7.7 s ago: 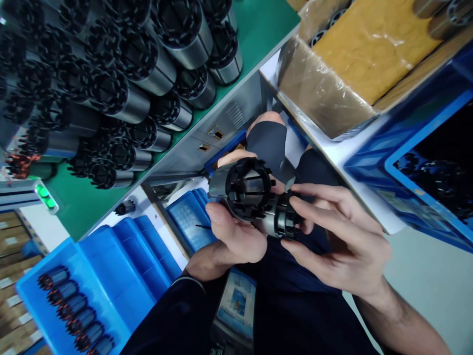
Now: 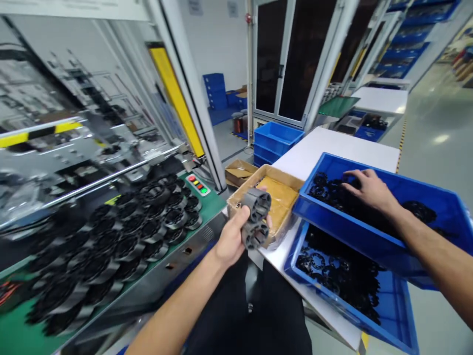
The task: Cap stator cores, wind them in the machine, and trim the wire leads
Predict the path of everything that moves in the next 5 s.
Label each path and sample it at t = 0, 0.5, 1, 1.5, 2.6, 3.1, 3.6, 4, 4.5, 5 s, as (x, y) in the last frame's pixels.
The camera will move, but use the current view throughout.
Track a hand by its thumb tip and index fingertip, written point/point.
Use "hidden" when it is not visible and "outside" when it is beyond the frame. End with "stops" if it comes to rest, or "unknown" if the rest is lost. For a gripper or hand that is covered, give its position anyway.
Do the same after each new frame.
pair of steel stator cores: (256, 218) (209, 312) (201, 307) (207, 305) (177, 305) (185, 300) (193, 295) (196, 296) (239, 331) (250, 338)
black plastic end caps: hidden (250, 299) (221, 300) (227, 309) (196, 323) (205, 321) (204, 292) (187, 294) hidden hidden
left hand: (248, 203)/(264, 195) (200, 306)/(222, 269) (201, 308)/(210, 267) (208, 320)/(219, 280) (160, 287)/(199, 282) unknown
right hand: (337, 177)/(338, 174) (232, 336)/(236, 280) (214, 317)/(208, 276) (214, 335)/(213, 285) outside/(206, 306) (199, 350)/(209, 300) (191, 349)/(209, 286) outside/(219, 315) (287, 270)/(288, 266) (297, 264)/(298, 258)

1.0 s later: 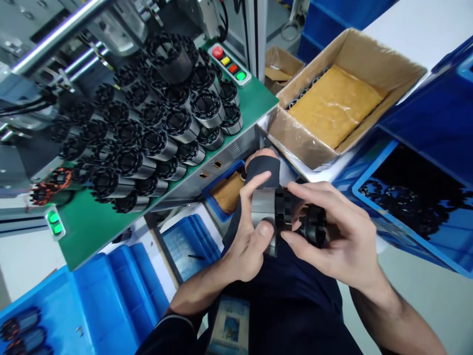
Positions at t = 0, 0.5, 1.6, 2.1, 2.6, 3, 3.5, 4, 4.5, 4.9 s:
pair of steel stator cores: (265, 217) (277, 218) (241, 214) (248, 209) (254, 204) (254, 204) (281, 231) (293, 238) (303, 223) (289, 224)
black plastic end caps: (302, 217) (308, 227) (266, 233) (272, 230) (265, 202) (242, 202) hidden hidden hidden hidden
black plastic end caps: hidden hidden hidden hidden hidden hidden hidden (365, 188) (388, 219) (329, 212)
left hand: (269, 219)/(263, 177) (281, 233)/(282, 192) (213, 191)/(257, 192) unknown
right hand: (281, 228)/(287, 186) (282, 243)/(292, 199) (265, 260)/(277, 219) (266, 252)/(277, 212) (252, 245)/(271, 198) (289, 268)/(278, 224) (355, 193)/(353, 189) (348, 189)/(348, 183) (377, 227)/(406, 204) (309, 224)/(313, 216)

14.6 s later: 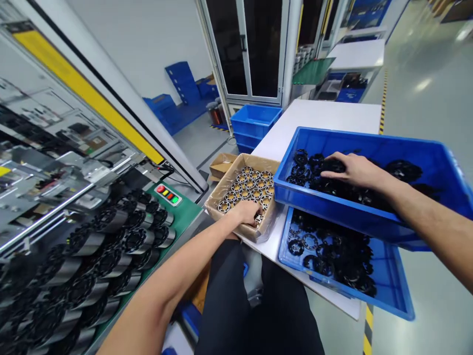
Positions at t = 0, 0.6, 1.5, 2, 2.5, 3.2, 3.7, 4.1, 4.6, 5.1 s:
pair of steel stator cores: hidden (246, 184) (205, 330) (185, 331) (177, 333) (178, 339) (177, 343) (186, 338) (178, 323) (180, 322)
black plastic end caps: hidden (340, 163) (210, 312) (193, 329) (197, 325) (199, 333) (200, 338) (208, 334) (214, 321) (197, 342)
left hand: (263, 219)/(260, 214) (249, 190)/(244, 184) (191, 287)/(237, 280) (165, 330)/(200, 298) (163, 321)/(196, 289) (166, 339)/(197, 298) (164, 343)/(200, 302) (177, 327)/(210, 298) (158, 297)/(199, 309) (167, 311)/(196, 300)
right hand: (319, 168)/(327, 162) (318, 168)/(332, 168) (201, 339)/(201, 316) outside/(177, 308) (187, 354)/(177, 304) outside/(183, 348) outside outside/(191, 348) (208, 325)/(213, 307) (207, 336)/(192, 327)

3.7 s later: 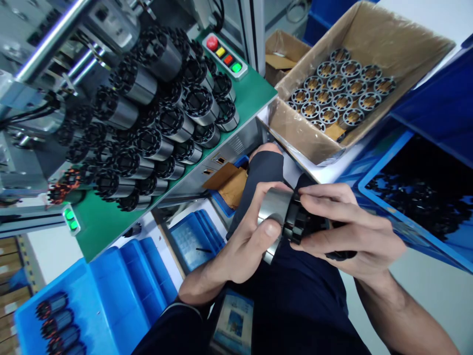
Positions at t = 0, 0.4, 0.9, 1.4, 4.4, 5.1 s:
pair of steel stator cores: (274, 219) (275, 217) (268, 203) (262, 202) hidden (280, 220)
black plastic end caps: (310, 225) (310, 223) (326, 216) (291, 225) hidden hidden
black plastic end caps: hidden hidden hidden hidden (369, 178) (397, 229)
left hand: (273, 215)/(289, 192) (272, 206)/(295, 192) (248, 169)/(283, 198) (251, 188)/(275, 189) unknown
right hand: (293, 241)/(298, 243) (282, 237)/(295, 229) (312, 216)/(325, 202) (296, 222)/(290, 211) (357, 180)/(363, 174) (384, 213)/(383, 198)

